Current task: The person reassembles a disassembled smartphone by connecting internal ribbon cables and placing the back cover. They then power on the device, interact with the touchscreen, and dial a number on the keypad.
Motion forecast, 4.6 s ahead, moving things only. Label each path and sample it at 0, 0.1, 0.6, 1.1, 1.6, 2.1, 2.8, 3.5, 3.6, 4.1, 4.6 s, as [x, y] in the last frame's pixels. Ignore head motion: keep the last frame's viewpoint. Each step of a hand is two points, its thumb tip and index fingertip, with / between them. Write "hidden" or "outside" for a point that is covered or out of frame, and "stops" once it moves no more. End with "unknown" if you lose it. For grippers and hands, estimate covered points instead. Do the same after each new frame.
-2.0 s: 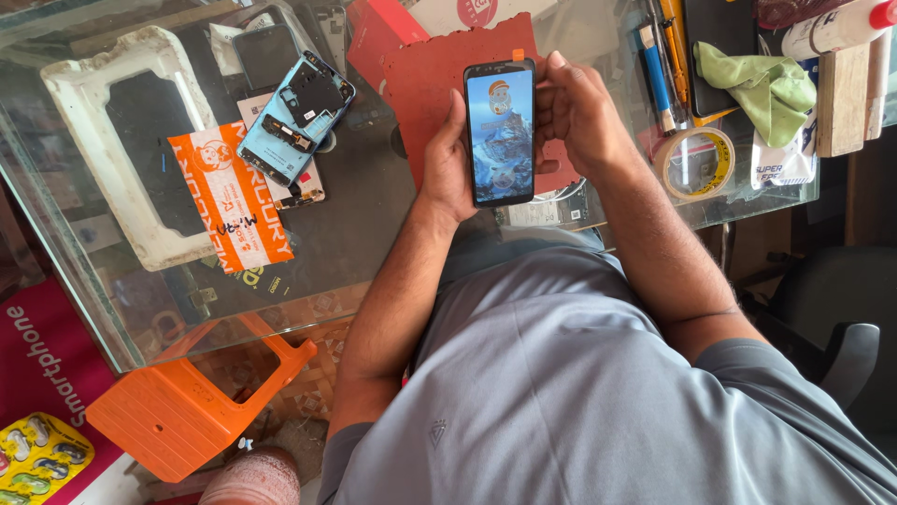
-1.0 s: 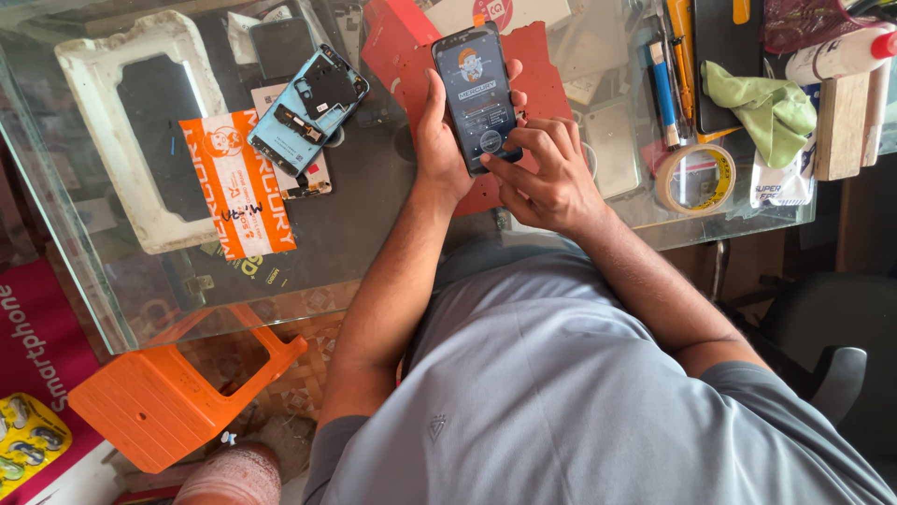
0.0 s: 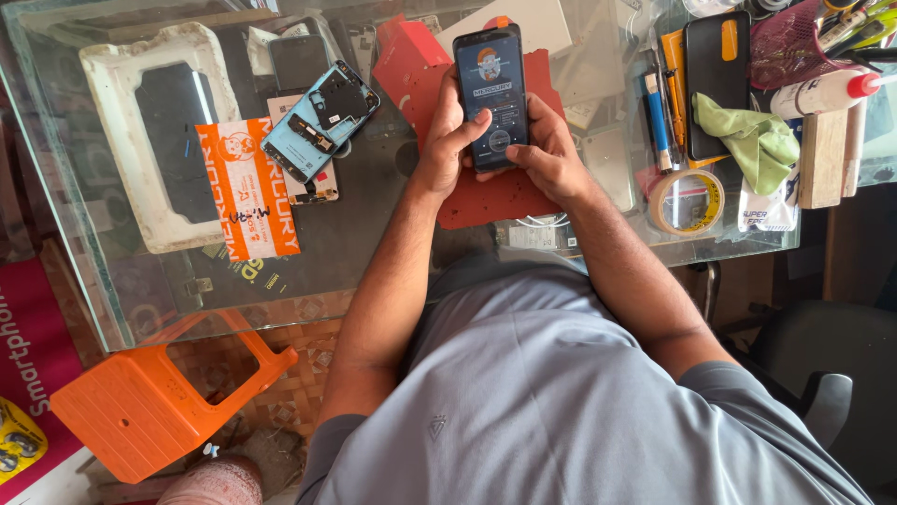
black smartphone with lit screen: [492, 97] [497, 92] [508, 96] [506, 94] [506, 92] [503, 93] [509, 96] stops
left hand: [484, 115]/[478, 59] [487, 126]/[476, 54] [498, 107]/[483, 59] [495, 112]/[480, 59] [494, 125]/[478, 55] [490, 110]/[480, 58] [496, 116]/[482, 60] [496, 131]/[482, 59] stops
right hand: [511, 147]/[499, 102] [512, 145]/[503, 98] [519, 103]/[510, 95] [515, 105]/[507, 92] [518, 114]/[509, 92] [524, 124]/[507, 93] [521, 105]/[510, 91] [521, 124]/[510, 88] [516, 128]/[509, 88] [520, 106]/[509, 93] [526, 113]/[510, 92]

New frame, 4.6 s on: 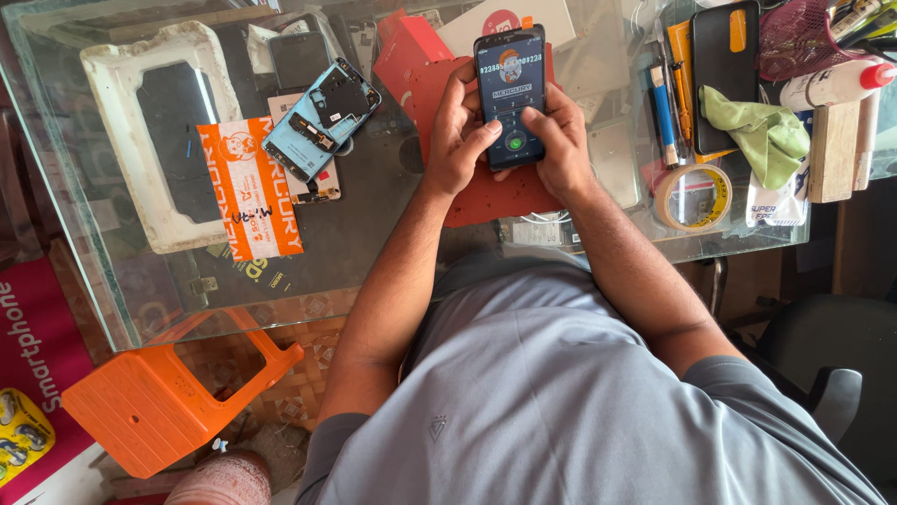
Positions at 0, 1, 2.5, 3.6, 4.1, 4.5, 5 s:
left hand: [494, 126]/[482, 60] [470, 105]/[483, 57] [491, 119]/[480, 59] [497, 122]/[481, 58] [495, 130]/[481, 54] [493, 113]/[482, 58] [495, 119]/[481, 60]
right hand: [527, 111]/[511, 90] [557, 100]/[507, 92] [530, 140]/[507, 97] [527, 113]/[510, 90] [517, 125]/[508, 86] [527, 119]/[509, 93] [521, 110]/[510, 91]

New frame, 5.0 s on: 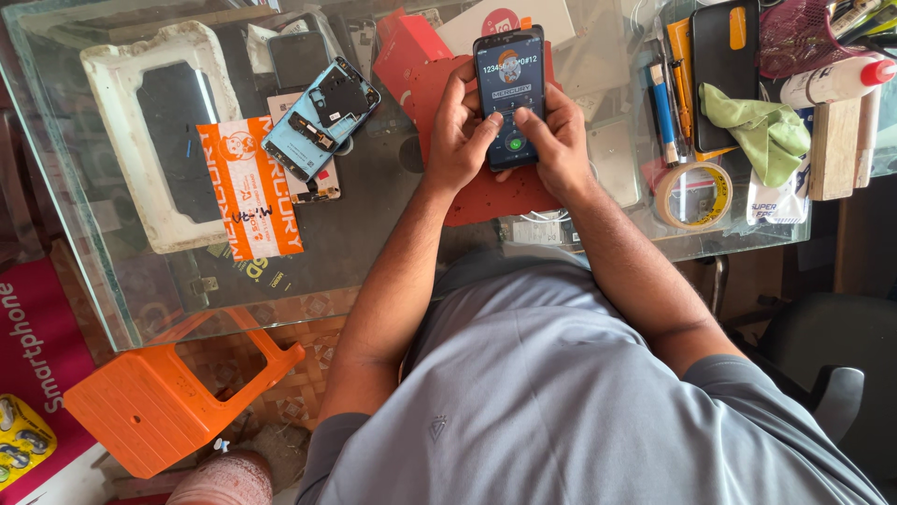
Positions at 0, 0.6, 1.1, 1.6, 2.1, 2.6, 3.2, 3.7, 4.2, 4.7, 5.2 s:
left hand: [497, 118]/[482, 59] [494, 134]/[483, 59] [492, 135]/[481, 58] [478, 112]/[483, 56] [444, 98]/[482, 55] stops
right hand: [523, 110]/[511, 90] [531, 122]/[510, 89] [533, 136]/[507, 91] [543, 133]/[503, 90] [573, 93]/[504, 85] [518, 138]/[498, 84] [495, 164]/[498, 86] [496, 164]/[498, 87] [495, 163]/[499, 87] [496, 164]/[499, 88] [537, 125]/[503, 81]

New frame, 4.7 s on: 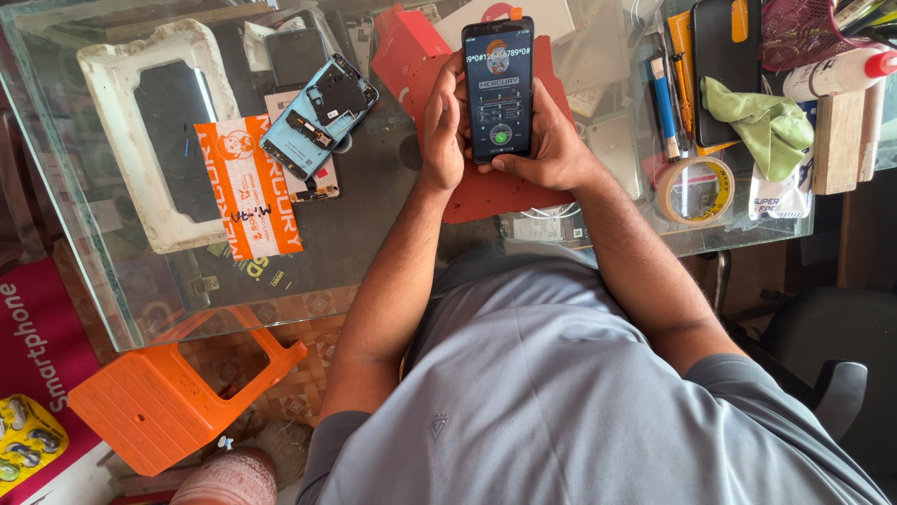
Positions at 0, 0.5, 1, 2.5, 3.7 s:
black smartphone with lit screen: [498, 90] [499, 88] [499, 88] [498, 90] [481, 112]
left hand: [442, 95]/[472, 48] [442, 94]/[470, 49] [440, 92]/[472, 49] [446, 92]/[472, 54] [470, 97]/[466, 86]
right hand: [494, 159]/[496, 82] [534, 119]/[500, 76] [529, 144]/[500, 76] [530, 144]/[497, 80] [502, 123]/[496, 103]

